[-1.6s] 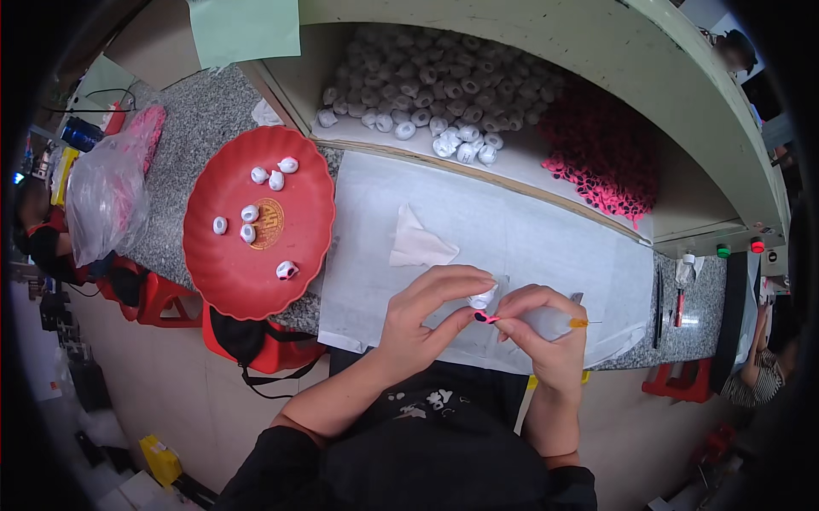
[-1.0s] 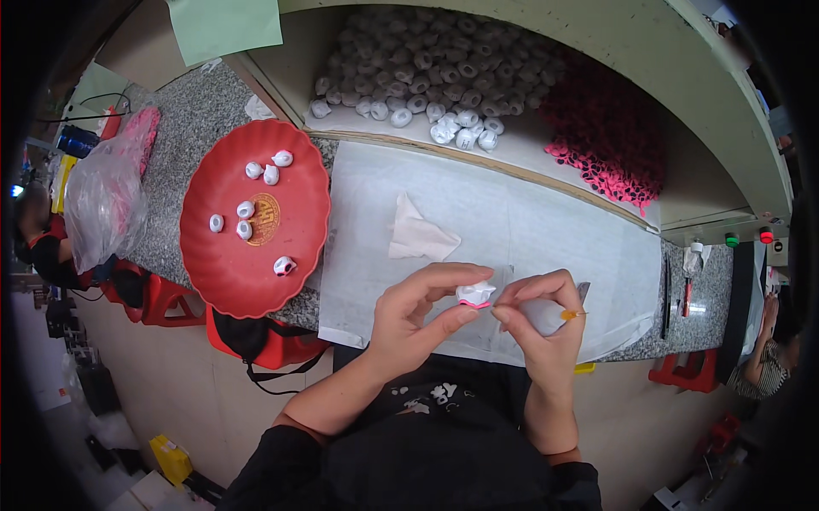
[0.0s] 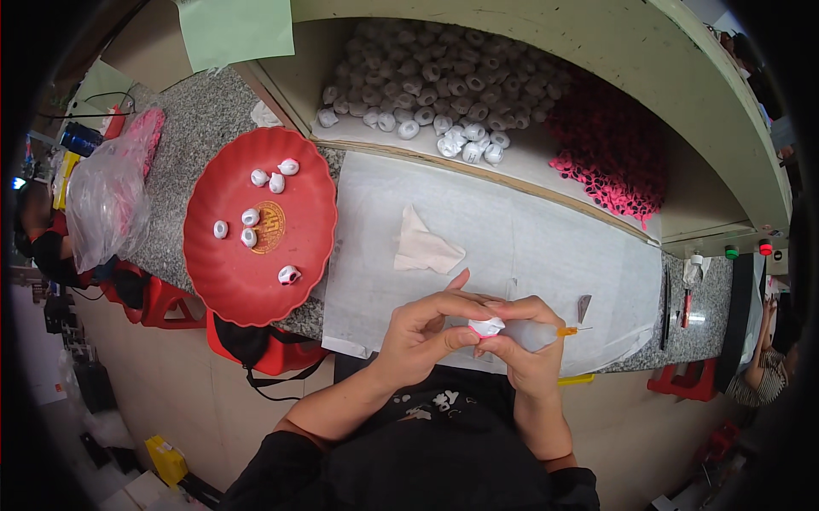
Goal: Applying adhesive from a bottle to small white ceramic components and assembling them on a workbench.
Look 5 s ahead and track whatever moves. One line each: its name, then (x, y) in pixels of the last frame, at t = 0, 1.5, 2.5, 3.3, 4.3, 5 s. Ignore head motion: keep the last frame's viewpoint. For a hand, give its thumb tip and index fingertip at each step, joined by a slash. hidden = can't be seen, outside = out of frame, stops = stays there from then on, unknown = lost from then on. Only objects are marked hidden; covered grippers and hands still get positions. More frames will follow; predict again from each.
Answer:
glue bottle with orange needle tip: (534, 335) (535, 333) (518, 319) hidden (611, 335) (610, 338)
small white ceramic piece: (486, 327) (489, 320) (466, 311) (285, 211) stops
small white ceramic piece: hidden hidden hidden hidden (548, 229) (482, 307)
tiny pink and black sunglasses: (485, 337) (487, 330) (470, 322) (291, 212) stops
left hand: (475, 342)/(486, 316) (474, 337)/(485, 307) (445, 325)/(454, 302) (511, 160)/(515, 115) (560, 245)/(566, 221) (473, 325)/(476, 292)

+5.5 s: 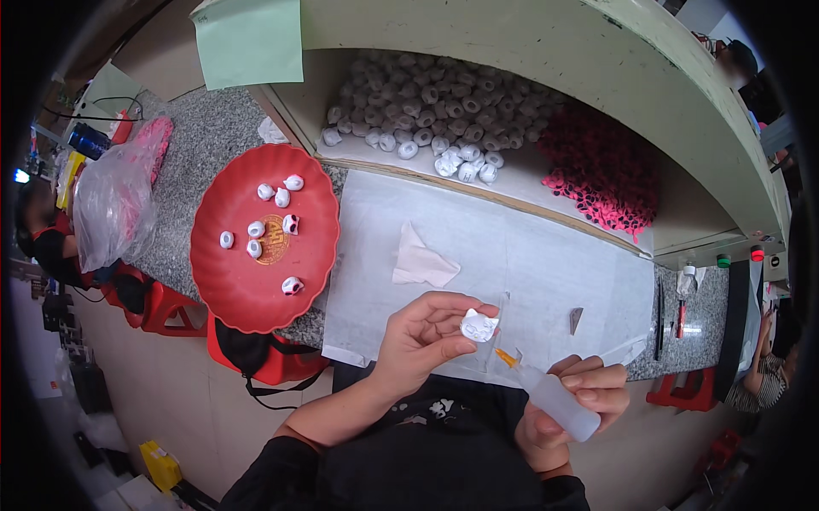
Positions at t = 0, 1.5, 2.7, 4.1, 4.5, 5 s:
glue bottle with orange needle tip: (555, 400) (544, 407) (545, 188) (541, 331) (523, 342) (527, 347)
small white ceramic piece: (479, 326) (483, 331) (411, 269) (481, 319) (474, 318) (481, 343)
tiny pink and black sunglasses: hidden hidden hidden (487, 328) (471, 328) (481, 350)
left hand: (474, 347)/(473, 305) (479, 357)/(483, 316) (407, 286)/(393, 249) (475, 333)/(478, 305) (465, 339)/(470, 311) (473, 355)/(480, 334)
right hand: (526, 431)/(586, 398) (509, 441)/(569, 406) (549, 195)/(552, 180) (498, 331)/(504, 324) (484, 341)/(502, 323) (482, 354)/(490, 329)

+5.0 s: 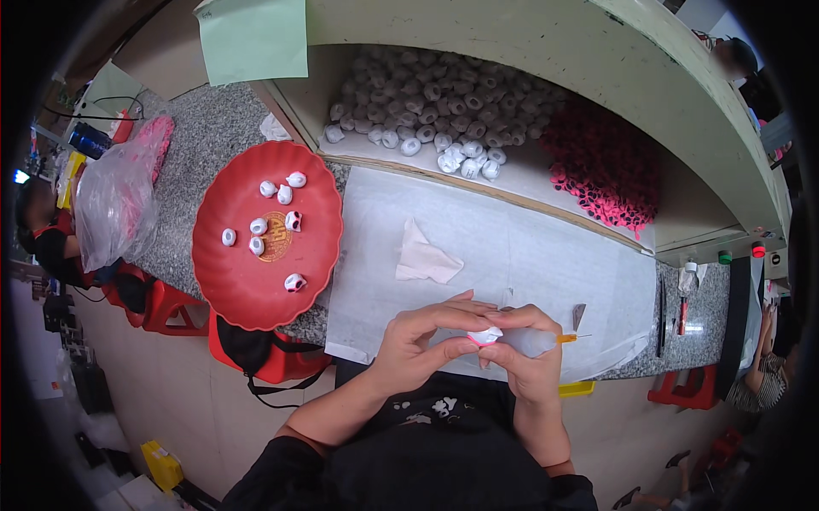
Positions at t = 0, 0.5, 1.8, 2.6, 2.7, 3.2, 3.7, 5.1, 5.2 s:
glue bottle with orange needle tip: (530, 341) (533, 341) (469, 324) (572, 328) (570, 329) (589, 339) (573, 387) (552, 402) (551, 405)
small white ceramic piece: (485, 335) (487, 333) (419, 321) (247, 216) stops
small white ceramic piece: hidden hidden hidden hidden hidden (510, 273) (474, 317) (483, 325) (483, 325)
tiny pink and black sunglasses: (484, 345) (486, 343) (416, 330) hidden hidden hidden hidden hidden hidden
left hand: (475, 350)/(483, 329) (473, 349)/(485, 329) (406, 332)/(404, 311) (550, 130)/(552, 116) (553, 133)/(555, 119) (502, 278)/(512, 257) (469, 338)/(475, 300) (478, 347)/(482, 301) unknown
right hand: (485, 349)/(492, 324) (486, 348)/(493, 322) (430, 338)/(429, 300) (570, 339)/(578, 312) (567, 342)/(576, 314) (586, 355)/(596, 323) (556, 415)/(597, 374) (517, 431)/(577, 399) (516, 433)/(574, 401)

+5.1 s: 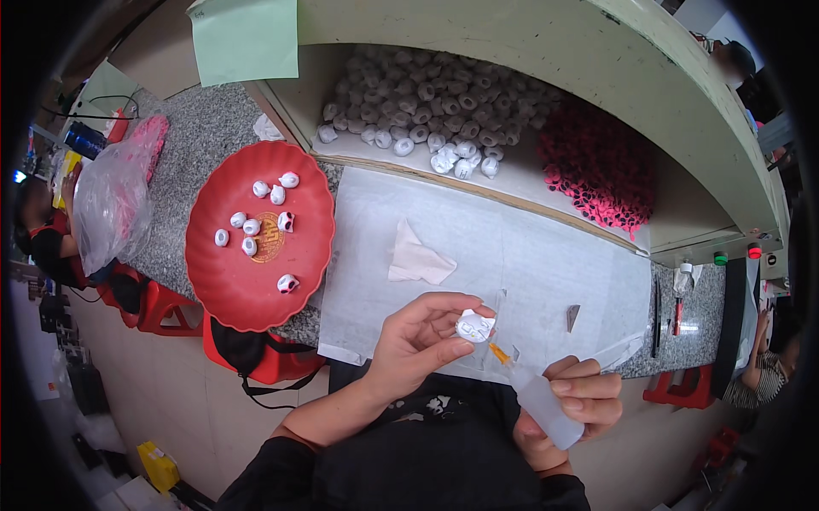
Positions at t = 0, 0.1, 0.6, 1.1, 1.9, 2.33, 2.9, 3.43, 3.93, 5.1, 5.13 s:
glue bottle with orange needle tip: (545, 405) (544, 408) (542, 405) (542, 405) (559, 166) (547, 279) (534, 307) (532, 309) (543, 329) (520, 339) (520, 338)
small white ceramic piece: (475, 327) (475, 327) (476, 330) (476, 325) (465, 307) (460, 299) (475, 315) (473, 307) (486, 314) (481, 337) (481, 337)
tiny pink and black sunglasses: hidden hidden hidden hidden hidden (514, 266) (491, 292) (492, 292) (490, 330) (479, 348) (479, 348)
right hand: (510, 434)/(570, 402) (508, 436)/(567, 404) (509, 432)/(571, 401) (500, 426)/(563, 407) (559, 170)/(557, 155) (517, 279)/(514, 267) (499, 304)/(501, 297) (499, 304)/(504, 302) (502, 333)/(513, 327) (475, 353)/(485, 327) (475, 354)/(485, 327)

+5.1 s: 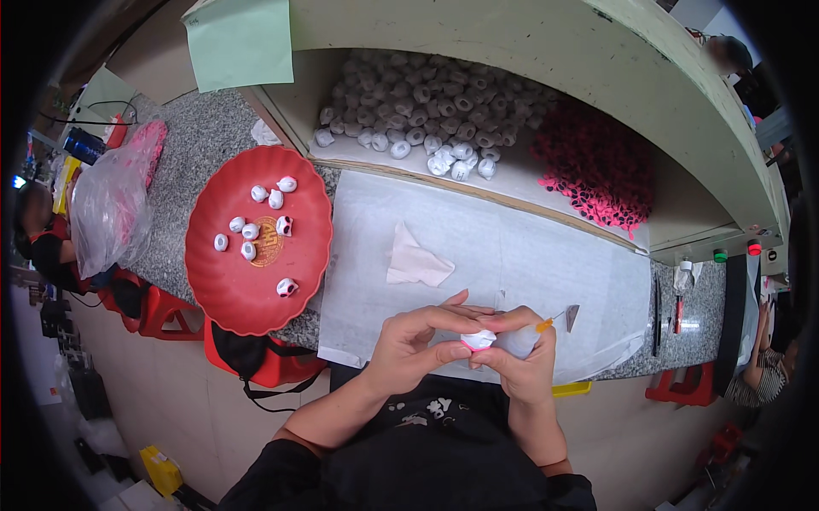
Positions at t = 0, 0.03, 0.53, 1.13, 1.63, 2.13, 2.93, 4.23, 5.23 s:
glue bottle with orange needle tip: (518, 340) (518, 340) (519, 337) (517, 340) (518, 341) (536, 427) (550, 319) (568, 389) (547, 402)
small white ceramic piece: (479, 339) (478, 339) (479, 332) (476, 333) (476, 335) (487, 434) (228, 278) stops
left hand: (468, 356)/(473, 332) (468, 356)/(471, 333) (466, 349)/(476, 322) (466, 349)/(473, 323) (465, 351)/(473, 325) (470, 447)/(483, 437) (379, 238)/(371, 196) (468, 340)/(468, 295) (473, 343)/(472, 298)
right hand: (473, 355)/(483, 328) (473, 355)/(483, 329) (479, 350)/(485, 324) (478, 349)/(480, 324) (479, 352)/(480, 325) (468, 456)/(478, 433) (535, 327)/(550, 283) (548, 417)/(593, 376) (510, 427)/(571, 401)

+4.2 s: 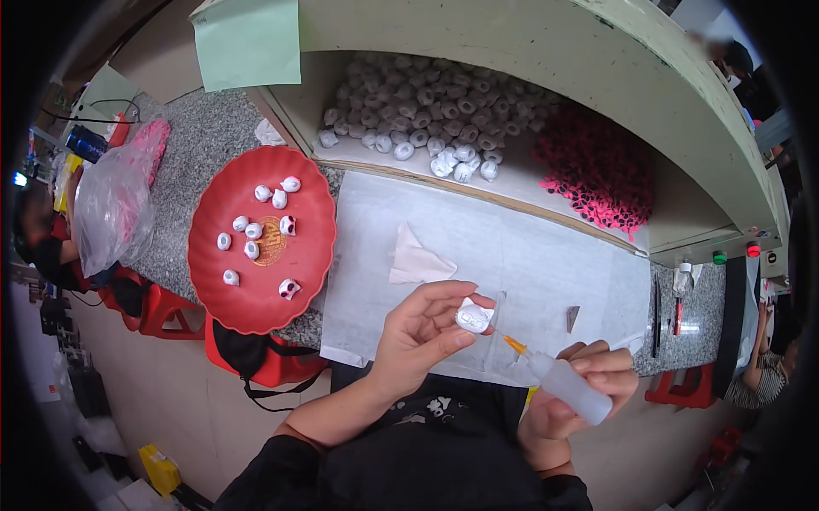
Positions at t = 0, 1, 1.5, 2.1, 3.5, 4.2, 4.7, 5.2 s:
glue bottle with orange needle tip: (569, 387) (548, 400) (546, 400) (549, 401) (547, 228) (548, 326) (534, 325) (520, 336)
small white ceramic piece: (475, 316) (478, 317) (479, 323) (479, 327) (396, 266) (475, 302) (479, 315) (480, 322)
tiny pink and black sunglasses: hidden hidden hidden hidden (545, 194) (495, 324) (484, 324) (478, 334)
left hand: (471, 339)/(471, 294) (475, 342)/(475, 298) (476, 347)/(477, 301) (480, 351)/(485, 310) (401, 288)/(385, 245) (471, 325)/(474, 289) (474, 332)/(482, 305) (469, 341)/(478, 310)
right hand: (550, 414)/(594, 375) (512, 425)/(572, 400) (509, 421)/(569, 400) (517, 423)/(573, 397) (550, 226)/(549, 208) (504, 331)/(507, 324) (495, 329)/(501, 322) (476, 341)/(487, 310)

